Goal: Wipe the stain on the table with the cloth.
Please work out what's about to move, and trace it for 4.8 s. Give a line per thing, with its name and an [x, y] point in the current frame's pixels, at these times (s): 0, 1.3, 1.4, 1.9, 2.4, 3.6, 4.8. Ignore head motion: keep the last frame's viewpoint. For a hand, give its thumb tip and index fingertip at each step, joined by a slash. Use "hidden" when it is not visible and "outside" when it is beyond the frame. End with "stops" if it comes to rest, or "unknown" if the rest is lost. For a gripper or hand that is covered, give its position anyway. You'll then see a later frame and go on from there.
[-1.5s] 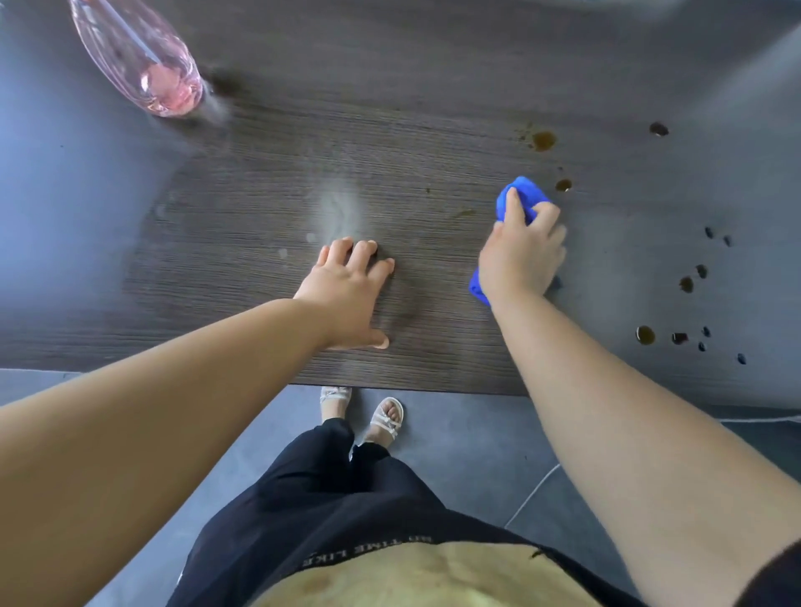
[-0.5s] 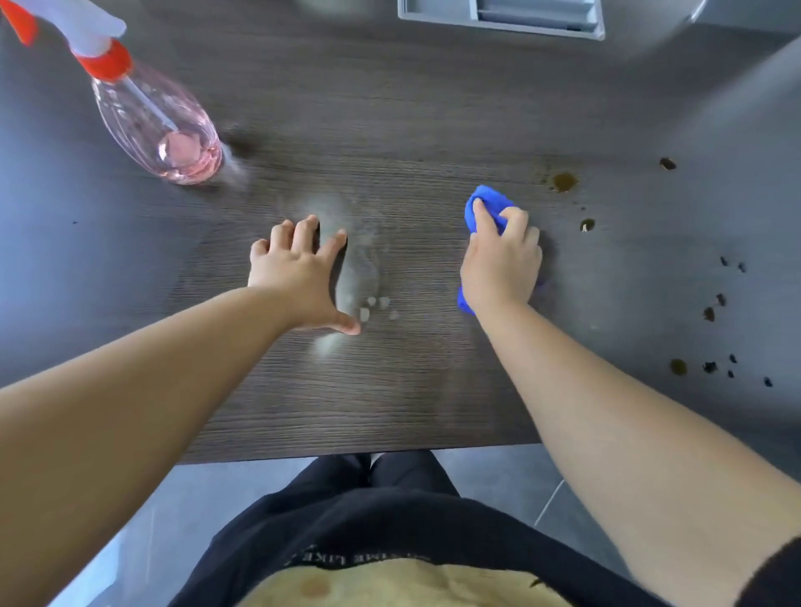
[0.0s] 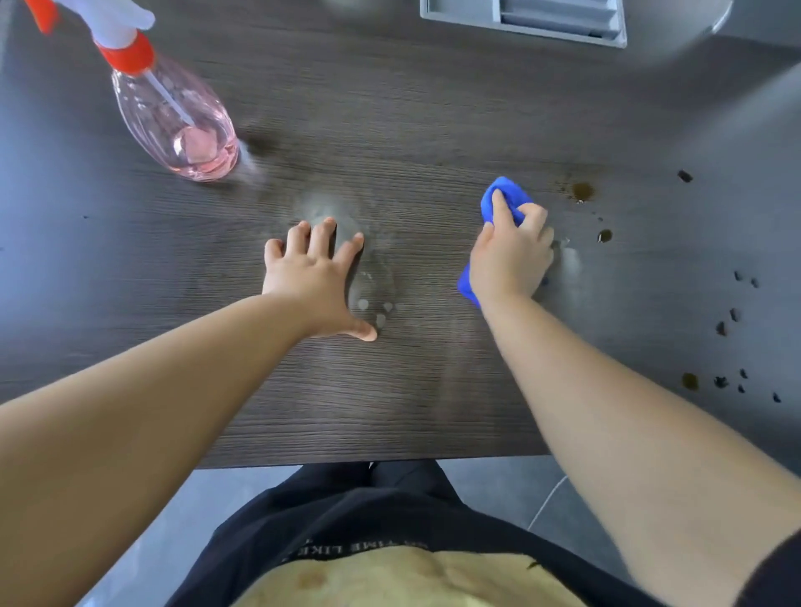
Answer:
blue cloth: [511, 203] [462, 171] [478, 160] [450, 230] [432, 281] [629, 247] [537, 216]
left hand: [379, 336]/[360, 229] [379, 333]/[359, 227] [380, 333]/[358, 227] [356, 351]/[359, 226] [355, 268]/[358, 233] [529, 319]/[509, 261] [505, 317]/[462, 212]
right hand: [495, 225]/[502, 190] [456, 193]/[441, 165] [469, 183]/[467, 149] [436, 265]/[431, 232] [427, 313]/[415, 279] [613, 269]/[619, 236] [536, 244]/[517, 219]

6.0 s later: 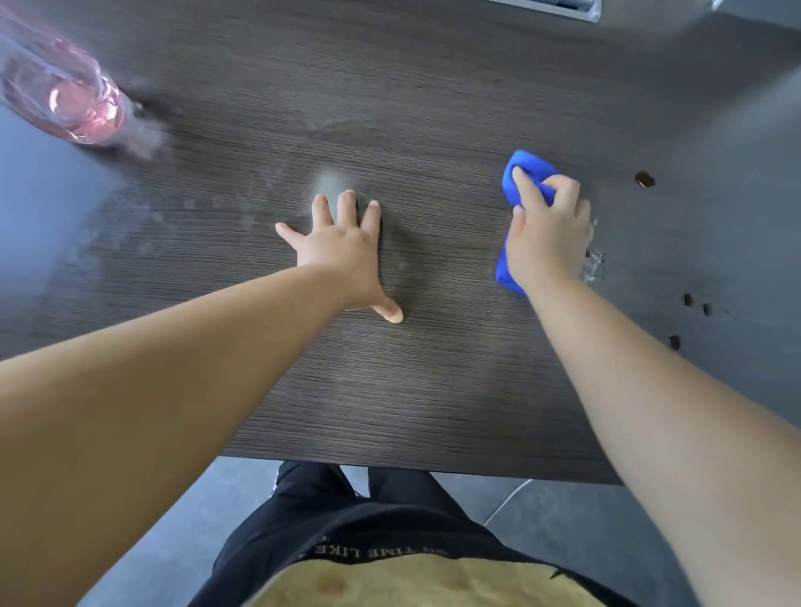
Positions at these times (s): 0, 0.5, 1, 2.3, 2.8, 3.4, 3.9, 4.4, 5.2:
blue cloth: [536, 179] [531, 199] [521, 237] [601, 406] [619, 364] [569, 365] [581, 406] [651, 420] [614, 385]
left hand: [403, 320]/[375, 202] [404, 320]/[376, 201] [375, 299]/[375, 201] [486, 371]/[491, 319] [496, 399]/[485, 330] [494, 400]/[491, 320] [538, 369]/[559, 312] [556, 441]/[548, 332] [555, 437]/[549, 326]
right hand: [524, 206]/[524, 168] [521, 225]/[518, 187] [506, 267]/[510, 227] [596, 433]/[588, 395] [606, 400]/[611, 361] [562, 398]/[556, 362] [583, 437]/[572, 403] [647, 451]/[637, 416] [602, 418]/[599, 384]

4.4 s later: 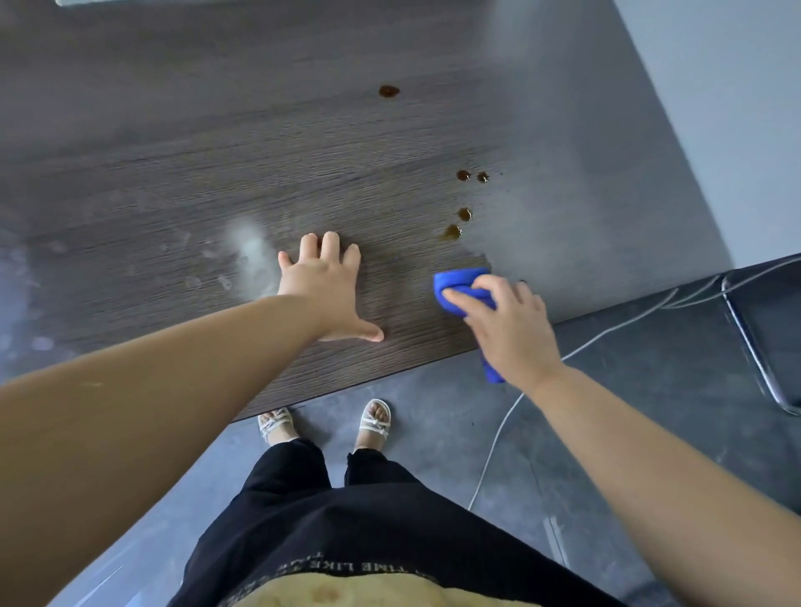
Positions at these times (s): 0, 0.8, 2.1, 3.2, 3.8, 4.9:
blue cloth: [464, 287] [428, 271] [485, 196] [419, 258] [444, 227] [485, 163]
left hand: [387, 337]/[353, 248] [388, 335]/[353, 243] [387, 334]/[354, 240] [389, 319]/[354, 243] [345, 262]/[331, 169] [347, 274]/[333, 176]
right hand: [472, 315]/[453, 288] [434, 305]/[414, 275] [460, 225]/[468, 193] [431, 285]/[405, 265] [457, 252]/[435, 229] [482, 192]/[473, 162]

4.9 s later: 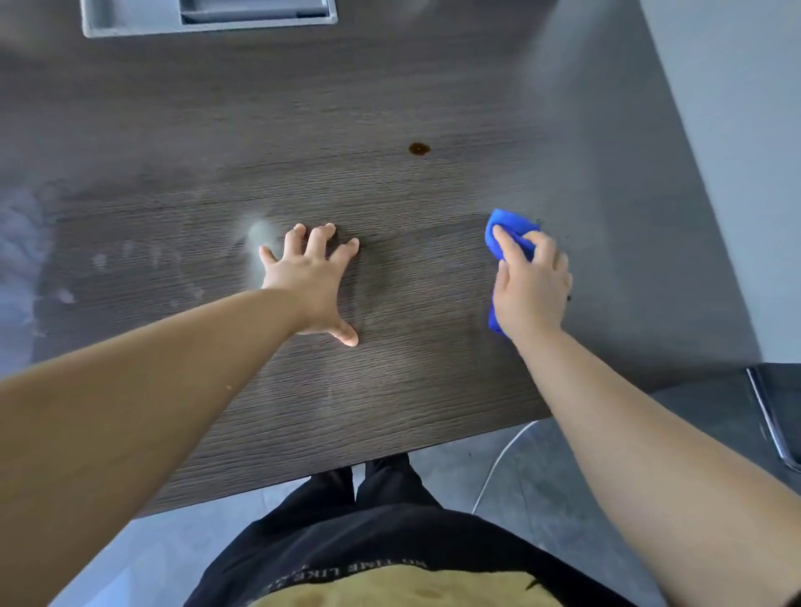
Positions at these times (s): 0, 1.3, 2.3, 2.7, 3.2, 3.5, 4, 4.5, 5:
blue cloth: [513, 233] [468, 231] [508, 258] [490, 304] [441, 294] [421, 278] [377, 269] [425, 205] [412, 179]
left hand: [361, 344]/[354, 235] [358, 347]/[353, 241] [359, 348]/[352, 242] [359, 346]/[354, 236] [359, 344]/[354, 234] [334, 276]/[326, 205] [343, 231]/[322, 186] [364, 258]/[329, 181] [363, 257]/[327, 180]
right hand: [507, 263]/[500, 229] [477, 259]/[458, 234] [507, 287]/[495, 258] [492, 337]/[483, 307] [446, 332]/[435, 295] [420, 320]/[408, 282] [392, 309]/[365, 273] [437, 236]/[416, 212] [431, 203]/[404, 181]

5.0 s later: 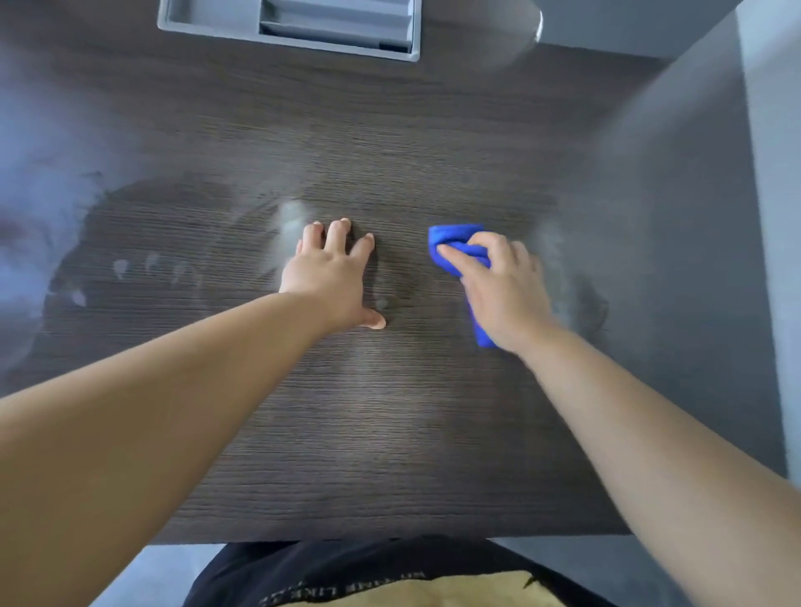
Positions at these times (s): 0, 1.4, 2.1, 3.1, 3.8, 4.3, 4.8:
blue cloth: [458, 245] [429, 258] [460, 162] [388, 108] [266, 181] [222, 228] [190, 172]
left hand: [389, 319]/[370, 228] [373, 277]/[356, 231] [287, 314]/[249, 218] [288, 313]/[250, 218] [272, 297]/[245, 220] [158, 315]/[83, 221] [157, 315]/[83, 224]
right hand: [472, 276]/[449, 244] [444, 287]/[417, 264] [457, 191]/[454, 152] [382, 141]/[372, 103] [282, 199]/[259, 190] [247, 246]/[219, 239] [208, 195]/[181, 181]

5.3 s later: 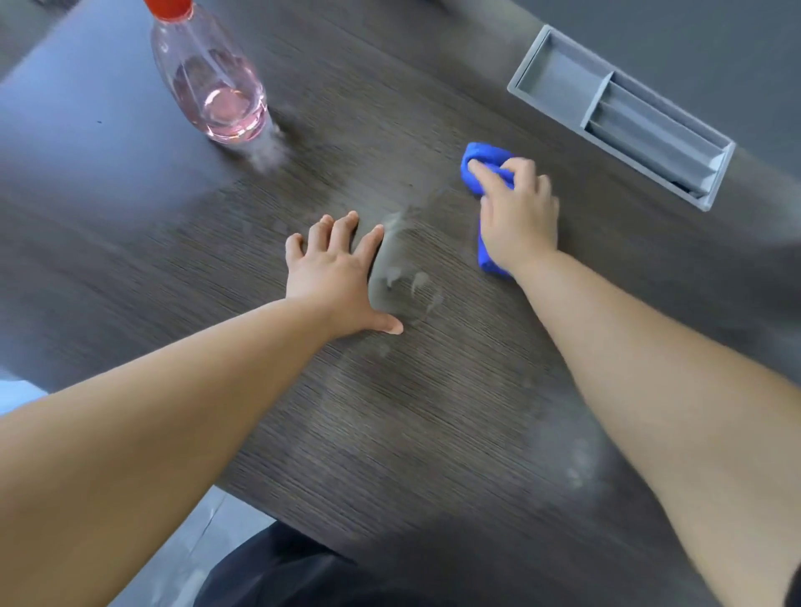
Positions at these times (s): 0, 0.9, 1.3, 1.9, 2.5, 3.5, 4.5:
blue cloth: [491, 168] [422, 138] [368, 152] [434, 212] [362, 267] [225, 302] [270, 433]
left hand: [403, 327]/[381, 218] [327, 302]/[276, 206] [326, 300]/[276, 205] [226, 287]/[225, 248] [218, 344]/[226, 279] [140, 339]/[158, 278] [227, 400]/[256, 355]
right hand: [488, 193]/[475, 162] [428, 165]/[407, 139] [381, 178]/[357, 159] [433, 238]/[421, 203] [352, 303]/[346, 263] [217, 340]/[206, 301] [277, 462]/[247, 433]

